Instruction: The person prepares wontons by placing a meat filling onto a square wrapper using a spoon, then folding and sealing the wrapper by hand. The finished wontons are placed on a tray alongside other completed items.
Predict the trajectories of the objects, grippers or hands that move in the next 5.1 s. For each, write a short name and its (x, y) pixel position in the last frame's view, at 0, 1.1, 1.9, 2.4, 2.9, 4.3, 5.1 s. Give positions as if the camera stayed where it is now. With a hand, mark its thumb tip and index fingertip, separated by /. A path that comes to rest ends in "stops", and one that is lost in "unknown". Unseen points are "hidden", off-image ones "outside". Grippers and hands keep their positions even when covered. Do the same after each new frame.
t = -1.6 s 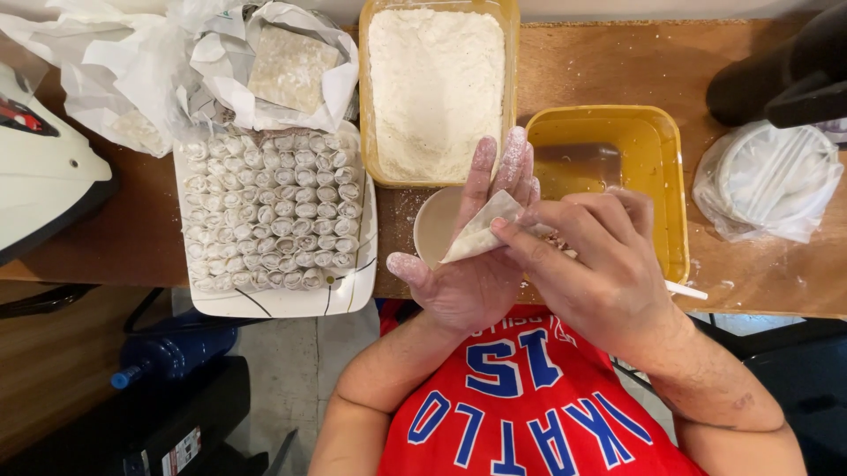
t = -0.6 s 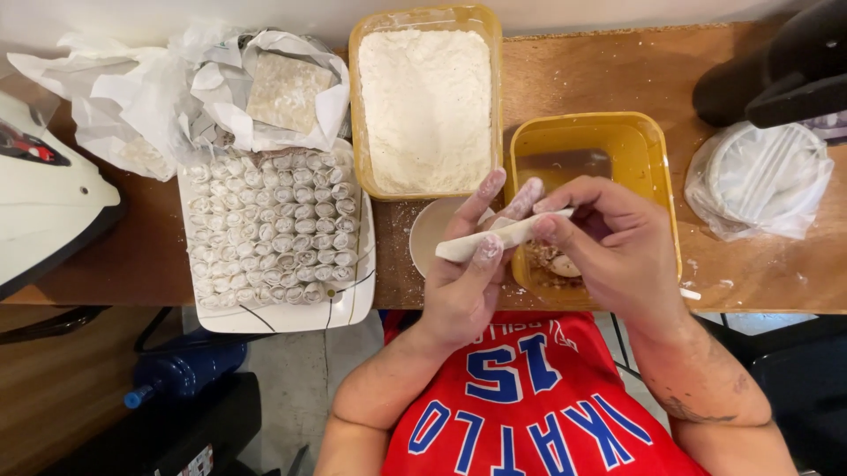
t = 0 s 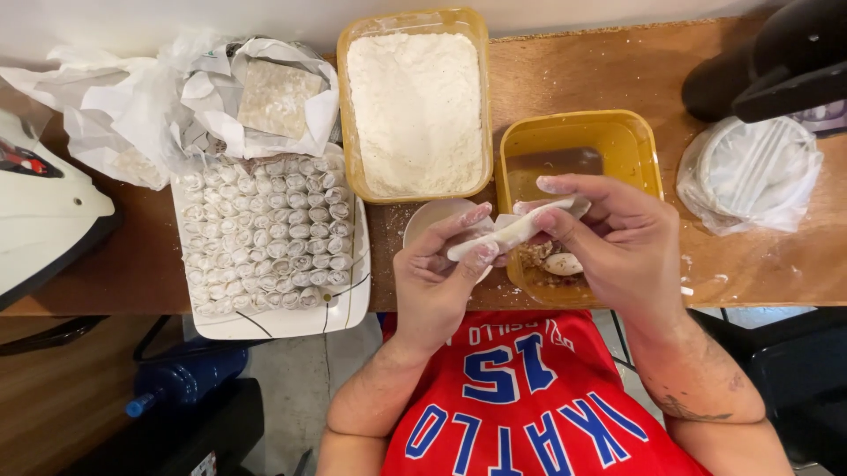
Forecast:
hand-folded wonton: (516, 230) (532, 238) (523, 243) (518, 249) (519, 271) (520, 248) (495, 265)
left hand: (491, 252)/(484, 212) (506, 263)/(479, 217) (491, 261)/(466, 228) (497, 261)/(460, 217) (485, 275)/(470, 281) (516, 283)/(469, 241) (491, 261)/(474, 241)
right hand: (539, 220)/(543, 183) (556, 220)/(567, 177) (548, 237)/(570, 212) (540, 254)/(576, 242) (549, 268)/(547, 233) (549, 239)/(528, 225) (512, 287)/(529, 246)

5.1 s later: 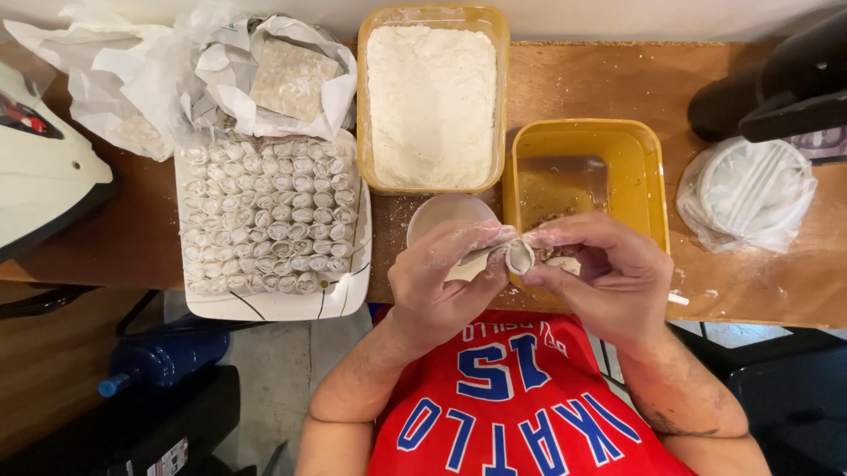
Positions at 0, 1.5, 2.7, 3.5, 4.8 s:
hand-folded wonton: (513, 254) (505, 262) (458, 264) (350, 243) (454, 286)
left hand: (512, 249)/(500, 226) (495, 264)/(468, 197) (463, 286)/(438, 229) (359, 262)/(294, 218) (460, 311)/(417, 223)
right hand: (526, 278)/(547, 239) (510, 291)/(522, 236) (457, 265)/(459, 255) (401, 290)/(412, 267) (490, 277)/(516, 257)

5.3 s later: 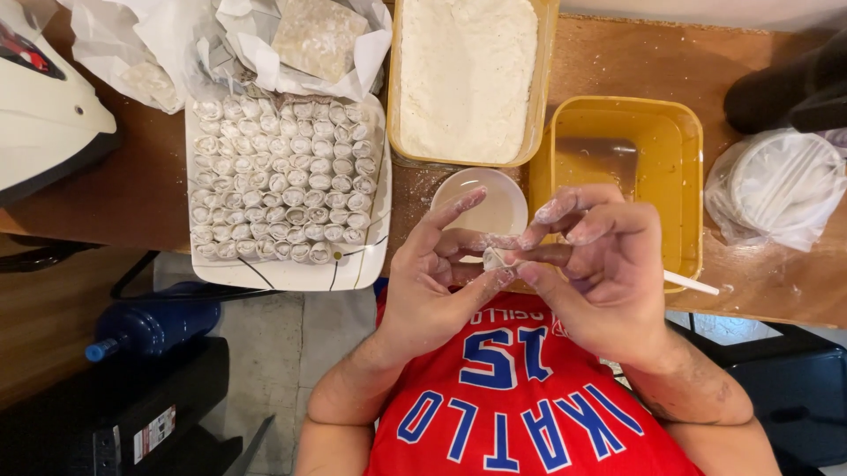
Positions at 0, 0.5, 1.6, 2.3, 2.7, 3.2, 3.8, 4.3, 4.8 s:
hand-folded wonton: (500, 260) (523, 269) (471, 114) (475, 91) (476, 81) (467, 52) hidden hidden hidden
left hand: (508, 276)/(479, 196) (524, 288)/(514, 231) (486, 126)/(486, 106) (465, 113)/(481, 106) (459, 73)/(479, 62) (456, 57)/(464, 50) (450, 29)/(470, 29) (474, 52)/(478, 48) (487, 72)/(511, 32)
right hand: (528, 271)/(584, 238) (549, 264)/(589, 246) outside (788, 277)/(783, 267) stops

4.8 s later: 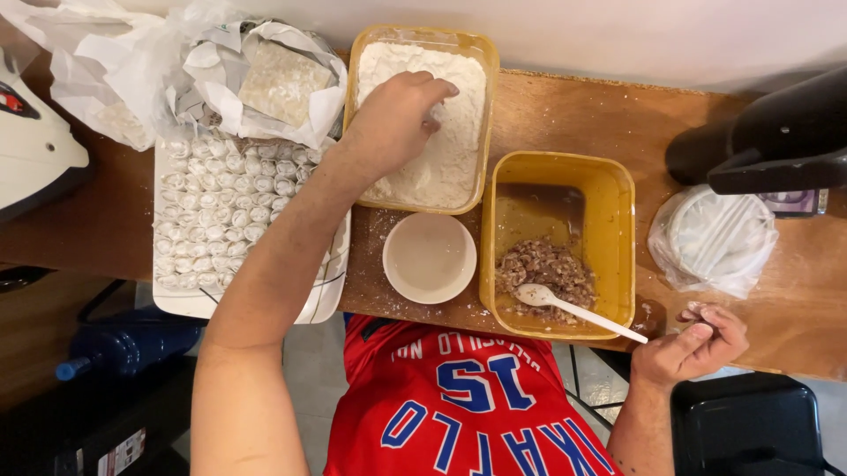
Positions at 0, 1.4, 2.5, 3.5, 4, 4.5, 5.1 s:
left hand: (433, 126)/(453, 92) (425, 129)/(449, 106) (443, 128)/(437, 111) (271, 304)/(278, 280) (287, 289)/(290, 252) (280, 118)/(276, 113) (298, 121)/(288, 127)
right hand: (708, 326)/(708, 317) (707, 323)/(707, 316) (700, 326)/(700, 318) (641, 345)/(642, 331) (665, 340)/(658, 331) (675, 337)/(670, 328) (678, 334)/(674, 324)

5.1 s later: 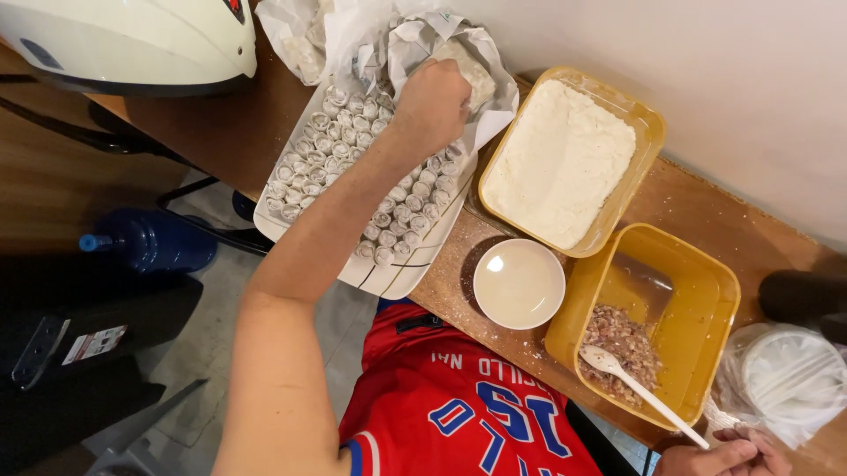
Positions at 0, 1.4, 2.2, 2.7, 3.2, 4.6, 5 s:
left hand: (464, 114)/(453, 116) (449, 65)/(458, 40) (451, 56)/(451, 52) (456, 66)/(455, 62) (449, 97)/(452, 91) (454, 20)/(455, 15) (457, 17)/(459, 14)
right hand: (754, 449)/(753, 437) (755, 448)/(753, 441) (758, 451)/(753, 443) (760, 451)/(753, 445) (765, 451)/(756, 444) stops

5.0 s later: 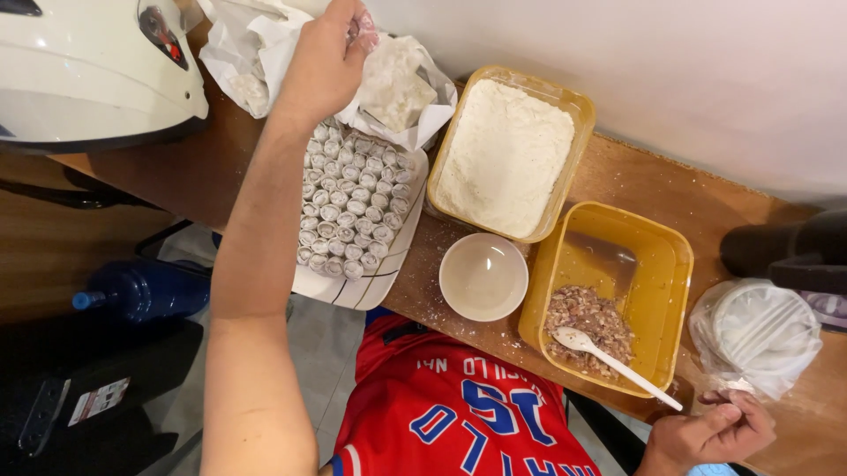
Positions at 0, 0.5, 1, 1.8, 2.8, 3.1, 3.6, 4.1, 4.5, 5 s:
floury wonton wrapper: (389, 71) (381, 65) (379, 62) hidden (252, 76) stops
square wonton wrapper: hidden hidden hidden hidden hidden hidden (385, 67) (622, 245) (672, 272) (582, 279)
left hand: (366, 38)/(367, 35) (369, 23)/(373, 16) (357, 13)/outside unknown
right hand: (738, 406)/(733, 403) (740, 406)/(736, 400) (739, 407)/(730, 400) (734, 413)/(730, 403) (735, 409)/(728, 400) (740, 409)/(732, 405) (774, 419)/(768, 415) (770, 347)/(780, 289) (689, 284)/(697, 277) (562, 346)/(578, 324)

